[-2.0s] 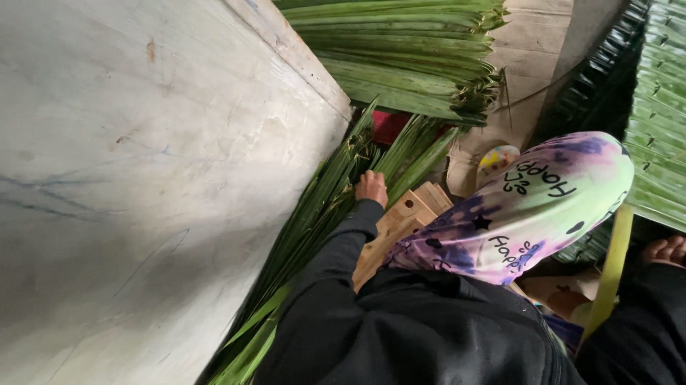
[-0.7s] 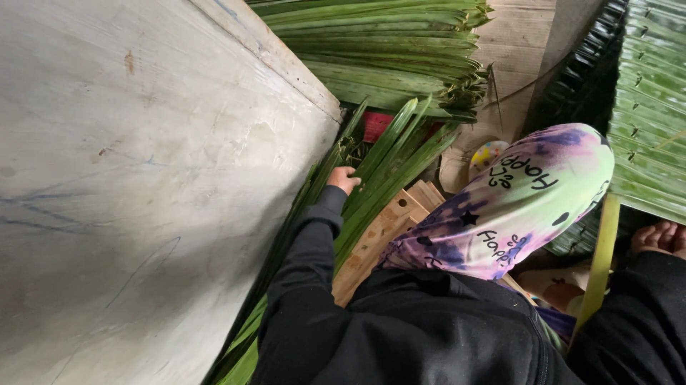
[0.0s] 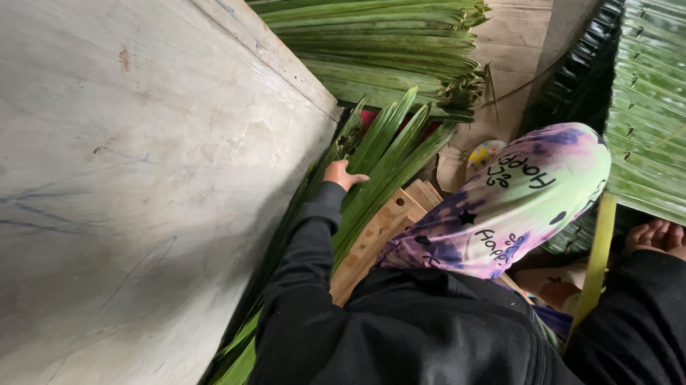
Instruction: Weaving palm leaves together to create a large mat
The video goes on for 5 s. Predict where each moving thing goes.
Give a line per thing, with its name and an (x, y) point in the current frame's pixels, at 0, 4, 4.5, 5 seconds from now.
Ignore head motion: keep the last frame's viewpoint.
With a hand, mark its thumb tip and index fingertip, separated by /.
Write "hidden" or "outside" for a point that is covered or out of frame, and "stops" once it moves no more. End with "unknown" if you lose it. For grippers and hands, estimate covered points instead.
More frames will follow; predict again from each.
long green palm leaves: (373, 148) (371, 138) (372, 135) (367, 116)
left hand: (367, 179)/(344, 161) (426, 85)/(426, 79) (422, 84)/(423, 83) (409, 80)/(416, 71)

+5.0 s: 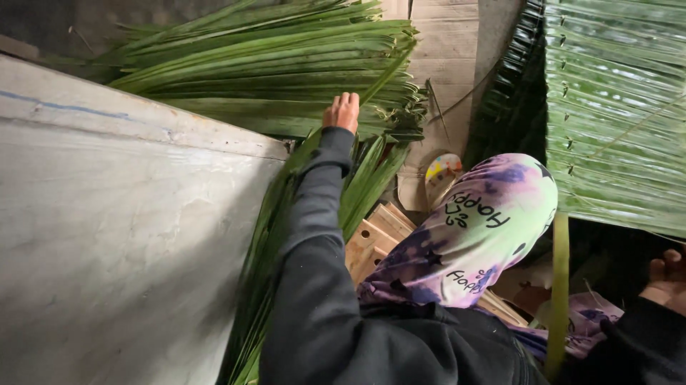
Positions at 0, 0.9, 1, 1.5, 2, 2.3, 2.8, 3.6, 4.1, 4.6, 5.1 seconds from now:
long green palm leaves: (311, 150) (314, 168) (316, 168) (313, 167) (369, 116) (368, 102) (428, 126) (543, 230) (551, 228) (551, 236) (546, 225)
woven palm leaf mat on a stick: (618, 115) (603, 127) (610, 126) (614, 123) (627, 124) (627, 120) (622, 100) (648, 143) (676, 151) (673, 157) (652, 146)
left hand: (346, 107)/(351, 99) (360, 123)/(361, 117) (358, 121)/(359, 117) (359, 115)/(353, 113) (360, 129)/(360, 116) (355, 116)/(352, 106) (552, 137)/(539, 163) (646, 318)/(648, 311) (576, 247)/(559, 216) (555, 237)/(556, 220) (544, 229)/(541, 213)
right hand: outside (563, 258)/(534, 260) (581, 263)/(554, 264) (560, 242)/(546, 240) (563, 240)/(548, 238) (562, 239)/(547, 237) (548, 236)/(557, 230) (534, 232)/(537, 234) (537, 234)/(539, 233) (529, 238)/(537, 228) (530, 222)/(529, 218)

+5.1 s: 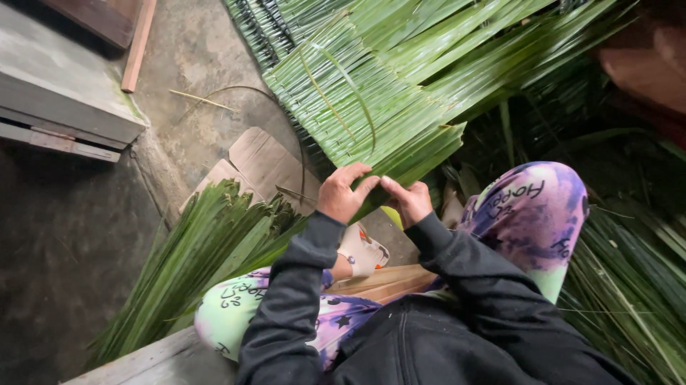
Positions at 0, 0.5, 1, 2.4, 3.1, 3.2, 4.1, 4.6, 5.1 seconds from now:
long green palm leaves: (388, 174) (387, 183) (388, 179) (382, 188) (382, 189) (382, 190) (380, 189) (406, 175) (411, 175)
left hand: (379, 181)/(370, 172) (370, 187)/(367, 179) (368, 187)/(364, 176) (368, 190)/(366, 181) (370, 190)/(365, 183) (369, 191)/(364, 185) (367, 191)/(348, 187) (376, 188)/(364, 198) (388, 184)/(377, 187)
right hand: (382, 180)/(385, 176) (436, 144)/(451, 152) (431, 137)/(445, 145) (389, 174)/(399, 180) (387, 174)/(400, 179) (386, 176)/(400, 181) (386, 174)/(398, 179) (389, 175)/(401, 179) (393, 178)/(407, 183)

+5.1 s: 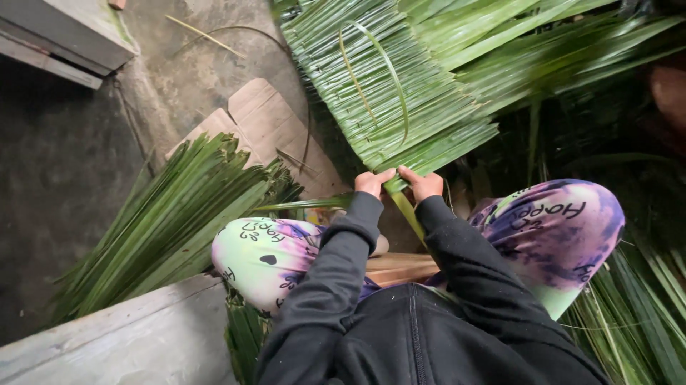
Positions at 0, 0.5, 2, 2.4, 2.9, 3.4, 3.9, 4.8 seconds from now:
long green palm leaves: (418, 164) (431, 152) (451, 154) (441, 141) (438, 138) (438, 134) stops
woven palm leaf mat on a stick: (405, 73) (405, 73) (413, 54) stops
left hand: (394, 170)/(381, 172) (394, 163)/(380, 161) (383, 143)/(383, 149) (383, 146)/(383, 150) (384, 147)/(385, 152) (383, 145)/(382, 153) (387, 144)/(383, 150) (388, 150)/(386, 155)
right hand: (401, 165)/(414, 172) (421, 144)/(435, 143) (459, 128)/(470, 149) (447, 115)/(458, 133) (446, 115)/(455, 127) stops

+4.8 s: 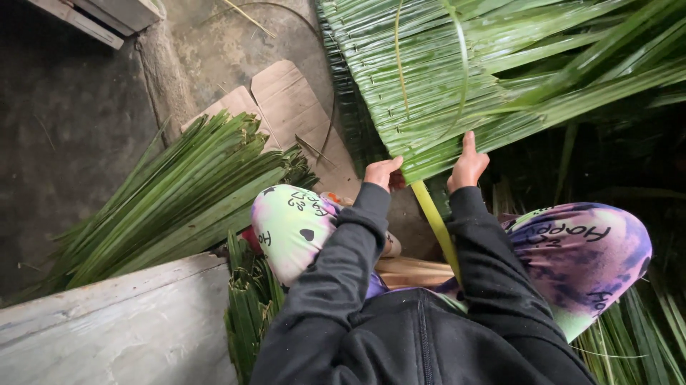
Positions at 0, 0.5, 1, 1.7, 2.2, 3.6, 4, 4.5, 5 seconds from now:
long green palm leaves: (461, 147) (461, 147) (459, 153) (461, 161) (457, 161) (450, 161) stops
woven palm leaf mat on a stick: (442, 70) (441, 71) (446, 71) (445, 69) (441, 70) (434, 85) (431, 88) (433, 85) (437, 84)
thin stitching strip: (464, 59) (464, 59) (464, 59) (464, 59) (464, 59) (469, 198) (476, 195) (482, 230) (481, 164)
left hand: (406, 158)/(403, 162) (411, 153)/(400, 152) (409, 159)/(399, 157) (413, 164)/(402, 164) (396, 133)/(386, 120) (400, 158)/(395, 153) (399, 156)/(393, 153) (402, 161)/(397, 160) (376, 152)/(376, 153)
right hand: (471, 129)/(471, 140) (468, 128)/(472, 140) (459, 136)/(462, 147) (419, 151)/(431, 158) (418, 151)/(432, 155) (409, 154)/(418, 162) (405, 156)/(419, 164) (406, 156)/(416, 164) (412, 146)/(421, 154)

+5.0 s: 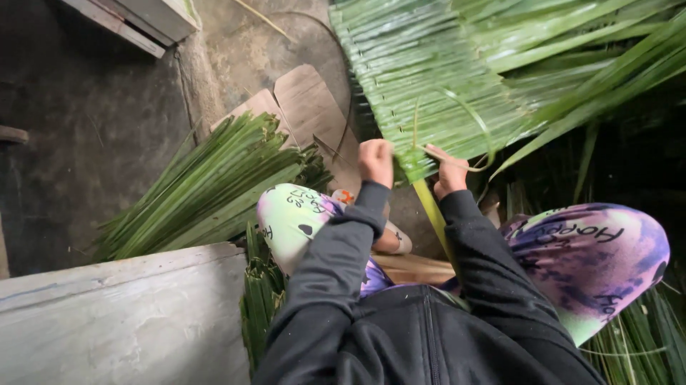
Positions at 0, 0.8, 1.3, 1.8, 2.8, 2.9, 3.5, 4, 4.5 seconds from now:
woven palm leaf mat on a stick: (450, 77) (444, 75) (448, 74) (448, 74) (449, 74) (448, 73) (443, 69) (430, 77) (445, 81)
thin stitching strip: (489, 150) (467, 145) (483, 150) (495, 148) (473, 142) (470, 144) (418, 131) (358, 113) (404, 133)
left hand: (388, 145)/(388, 145) (392, 185)/(395, 178) (403, 183)/(405, 181) (404, 178)/(410, 178) (419, 162)/(415, 156) (423, 164)/(418, 160) (426, 133)/(425, 130) (318, 17)/(318, 15) (409, 135)/(408, 136)
right hand: (424, 139)/(434, 148) (423, 144)/(431, 147) (427, 143)/(440, 145) (431, 141)/(444, 142) (429, 142)/(442, 143) (427, 143)/(438, 145) (421, 154)/(435, 157) (417, 161)/(418, 163) (417, 157)/(430, 164)

